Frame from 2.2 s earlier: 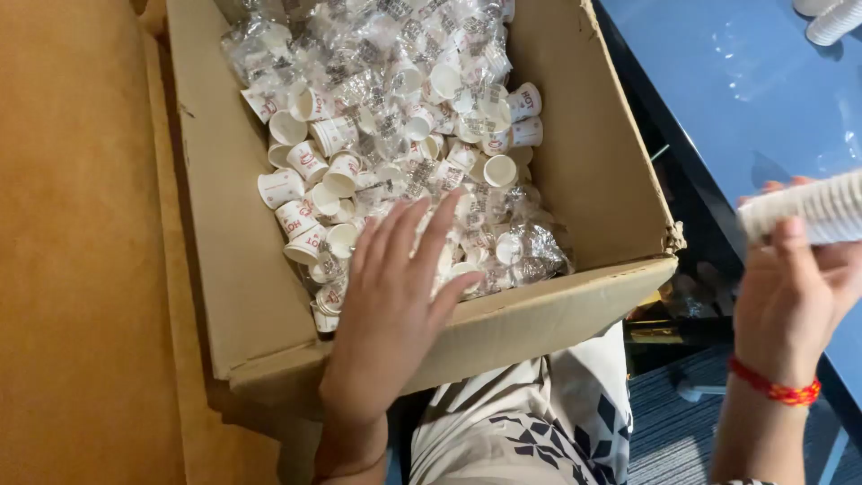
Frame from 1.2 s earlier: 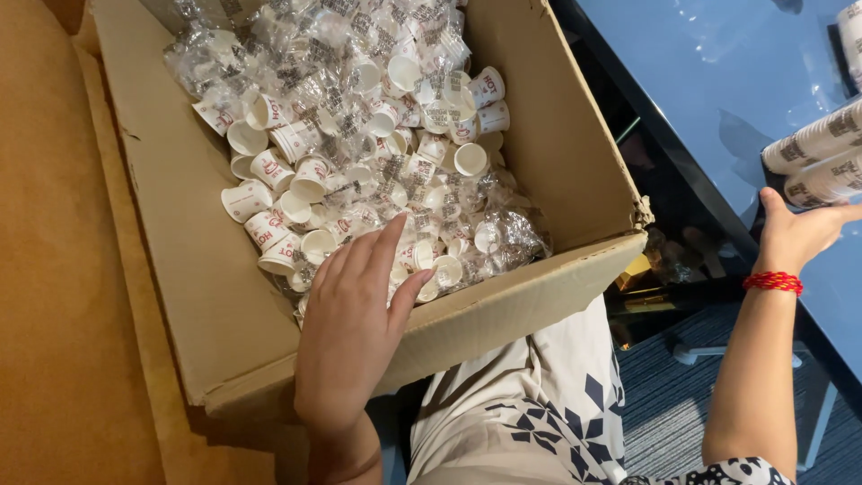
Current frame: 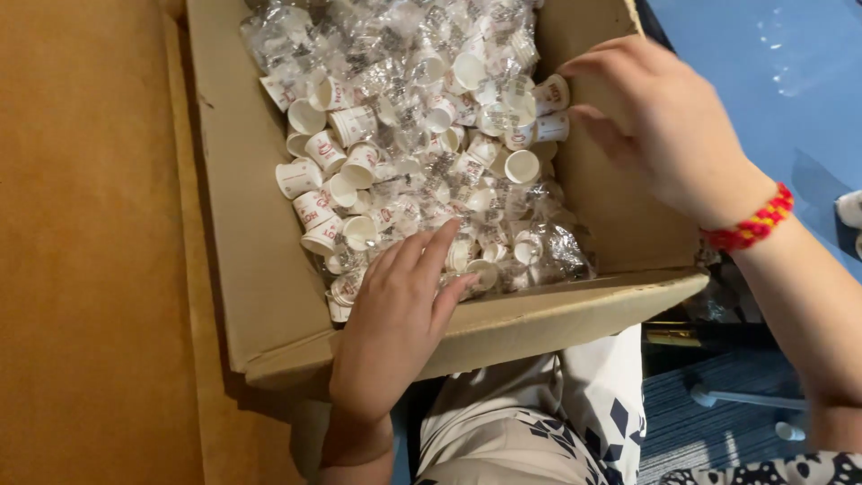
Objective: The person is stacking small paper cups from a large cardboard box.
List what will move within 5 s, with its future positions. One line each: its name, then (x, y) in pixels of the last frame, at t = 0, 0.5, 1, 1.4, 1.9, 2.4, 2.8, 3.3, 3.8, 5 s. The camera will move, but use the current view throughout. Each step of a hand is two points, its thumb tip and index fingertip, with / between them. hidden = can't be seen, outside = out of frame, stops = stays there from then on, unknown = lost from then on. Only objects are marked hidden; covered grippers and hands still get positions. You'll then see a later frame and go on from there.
small paper cup: (521, 166) (470, 199) (406, 240) (397, 245) (396, 237) (397, 244) (396, 230) (407, 220) (405, 218) (401, 223)
small paper cup: hidden hidden hidden hidden (398, 159) (385, 203) (383, 200) (399, 190) (410, 160) (399, 195)
left hand: (470, 276)/(446, 216) (427, 255)/(421, 215) (432, 259)/(350, 196) (428, 256)/(379, 218) (428, 249)/(380, 209) (428, 242)/(369, 200) (420, 230)/(350, 186) (424, 221)/(379, 182) (424, 223)/(382, 183) (429, 227)/(382, 192)
right hand: (579, 114)/(570, 66) (515, 156)/(515, 152) (387, 213)/(372, 206) (542, 136)/(543, 126) (432, 153)/(365, 110) (413, 204)/(397, 195) (414, 198)/(408, 184) (434, 197)/(427, 186) (439, 147)/(424, 129) (439, 201)/(417, 185)

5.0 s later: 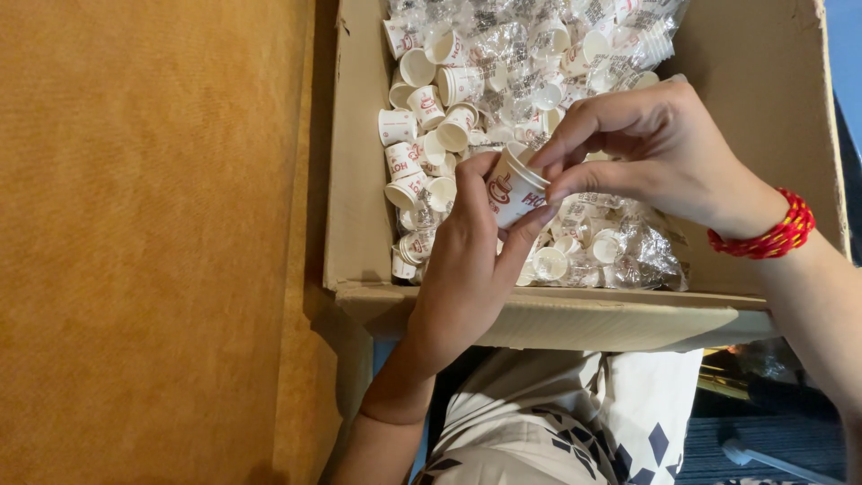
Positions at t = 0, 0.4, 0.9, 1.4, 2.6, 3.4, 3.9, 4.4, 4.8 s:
small paper cup: (513, 198) (530, 210) (538, 214) (541, 215) (509, 226) (508, 224) (513, 229) (521, 230) (521, 234)
small paper cup: (524, 168) (536, 187) (543, 195) (546, 197) (510, 205) (510, 203) hidden hidden hidden
small paper cup: hidden hidden (662, 82) (640, 86) (523, 178) (527, 167) (519, 195) (529, 198) (527, 199)
left hand: (547, 208)/(505, 161) (558, 208)/(521, 163) (564, 219)/(526, 179) (566, 222)/(533, 179) (549, 197)/(507, 162) (556, 211)/(492, 157) (561, 223)/(494, 160) (566, 221)/(521, 175) (563, 225)/(518, 171)
right hand: (565, 184)/(546, 162) (583, 75)/(568, 82) (647, 125)/(650, 92) (651, 75)/(651, 67) (565, 173)/(553, 172) (576, 165)/(567, 152) (571, 205)/(556, 197) (559, 189)/(547, 168) (551, 158)/(552, 142)

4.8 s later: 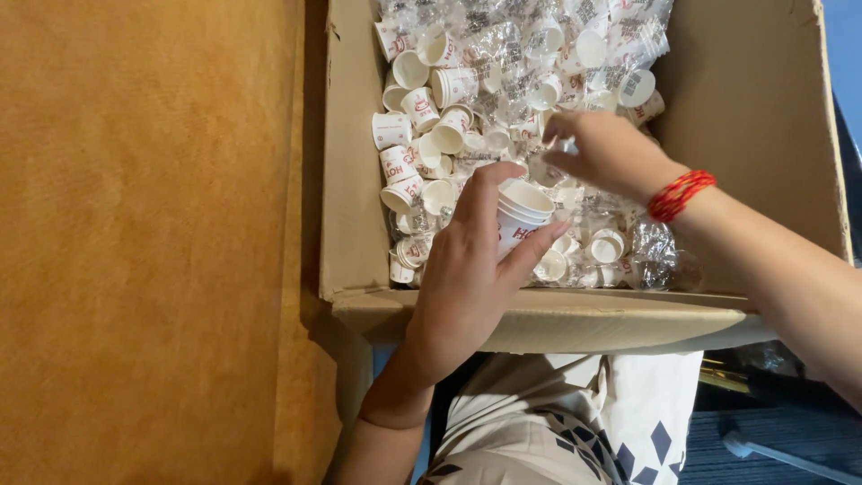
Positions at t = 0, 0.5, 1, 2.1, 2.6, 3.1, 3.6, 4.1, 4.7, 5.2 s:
small paper cup: (563, 145) (560, 162) (529, 154) (514, 180) (516, 187) (521, 188) (512, 189) hidden hidden hidden
small paper cup: hidden hidden hidden hidden hidden hidden (550, 102) (530, 162) (519, 186) (521, 186)
left hand: (561, 226)/(516, 172) (558, 228)/(485, 131) (557, 226)/(479, 132) (545, 216)/(484, 153) (548, 215)/(498, 157) (550, 217)/(502, 163) (546, 219)/(471, 138) (543, 220)/(470, 139) (545, 219)/(488, 140) (541, 225)/(488, 146)
right hand: (548, 157)/(550, 141) (562, 197)/(531, 147) (561, 165)/(563, 161) (562, 191)/(519, 190) (549, 169)/(531, 172) (608, 187)/(598, 179) (593, 96)/(575, 68) (579, 156)/(566, 150) (559, 196)/(547, 194) (557, 194)/(545, 190)

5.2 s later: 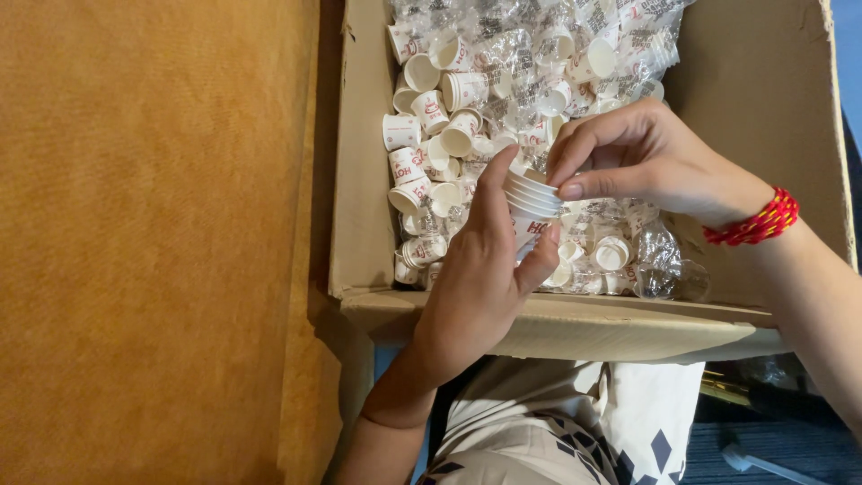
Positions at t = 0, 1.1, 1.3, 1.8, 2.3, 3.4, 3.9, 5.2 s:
small paper cup: hidden hidden hidden hidden hidden (558, 185) (550, 201) (557, 200)
left hand: (555, 225)/(504, 144) (551, 215)/(513, 153) (555, 210)/(522, 149) (572, 226)/(526, 173) (577, 225)/(530, 168) (574, 230)/(516, 139) (575, 236)/(535, 147) (575, 239)/(545, 163)
right hand: (570, 195)/(557, 191) (571, 206)/(560, 205) (574, 206)/(560, 208) (614, 194)/(610, 176) (611, 201)/(602, 181) (571, 155)/(555, 150) (545, 186)/(537, 191) (611, 225)/(611, 221)

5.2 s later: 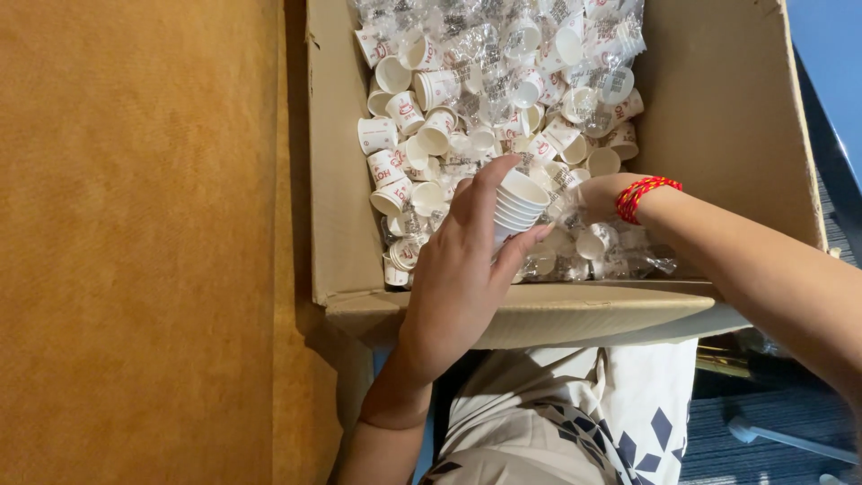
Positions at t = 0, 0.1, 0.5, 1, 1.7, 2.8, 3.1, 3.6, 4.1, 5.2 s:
small paper cup: hidden hidden hidden hidden (547, 149) (524, 184) (517, 181) hidden hidden hidden
small paper cup: hidden hidden hidden hidden hidden hidden (534, 63) (518, 172) stops
clear plastic wrapper: (566, 205) (566, 205) (560, 194) (503, 89) hidden hidden hidden hidden hidden hidden
left hand: (545, 226)/(507, 154) (546, 228)/(507, 155) (544, 226)/(509, 152) (546, 228)/(497, 153) (549, 229)/(488, 134) (549, 229)/(508, 149) (546, 225)/(475, 135) (541, 220)/(488, 146) (542, 217)/(495, 139) (540, 219)/(495, 143)
right hand: (598, 207)/(598, 203) (596, 210)/(586, 209) (566, 216)/(556, 193) (559, 120)/(556, 115) (567, 122)/(526, 130) (568, 188)/(566, 190) (552, 67)/(548, 16) (551, 99)/(532, 115) (582, 199)/(579, 178) (545, 110)/(528, 145)

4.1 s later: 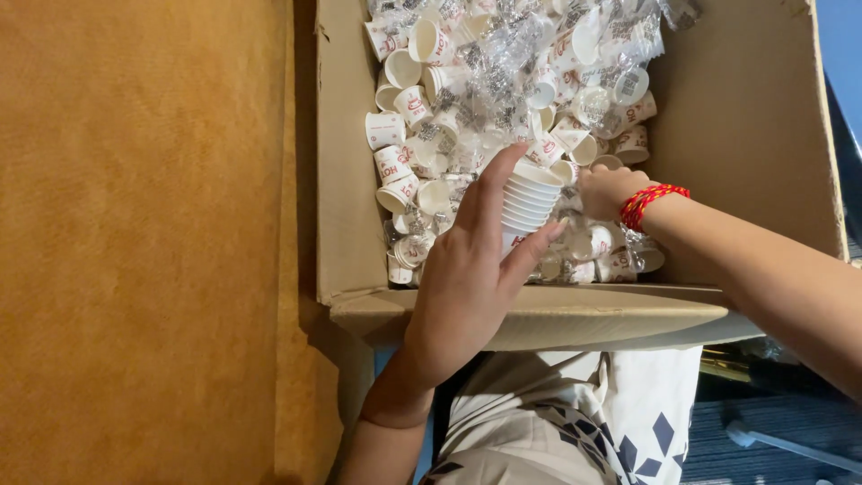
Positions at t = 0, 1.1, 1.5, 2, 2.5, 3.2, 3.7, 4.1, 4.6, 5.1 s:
small paper cup: (515, 242) (516, 242) (517, 245) (514, 240) (514, 241) (515, 241) (508, 235) (501, 237) (506, 258) hidden
small paper cup: hidden hidden hidden (531, 96) (520, 109) (534, 124) (533, 129) (504, 165) (511, 195) (528, 241)
left hand: (557, 223)/(512, 140) (554, 224)/(512, 144) (558, 225)/(513, 143) (555, 224)/(510, 142) (556, 222)/(512, 140) (557, 224)/(514, 140) (544, 220)/(490, 145) (534, 218)/(470, 132) (530, 246)/(489, 174) (542, 285)/(511, 236)
right hand: (590, 203)/(588, 181) (559, 111)/(540, 146) (553, 101)/(517, 142) (557, 92)/(542, 100) (550, 108)/(540, 109) (549, 127)/(551, 118) (558, 122)/(546, 73) (529, 167)/(534, 148) (533, 180)/(509, 178) (586, 112)/(621, 61)

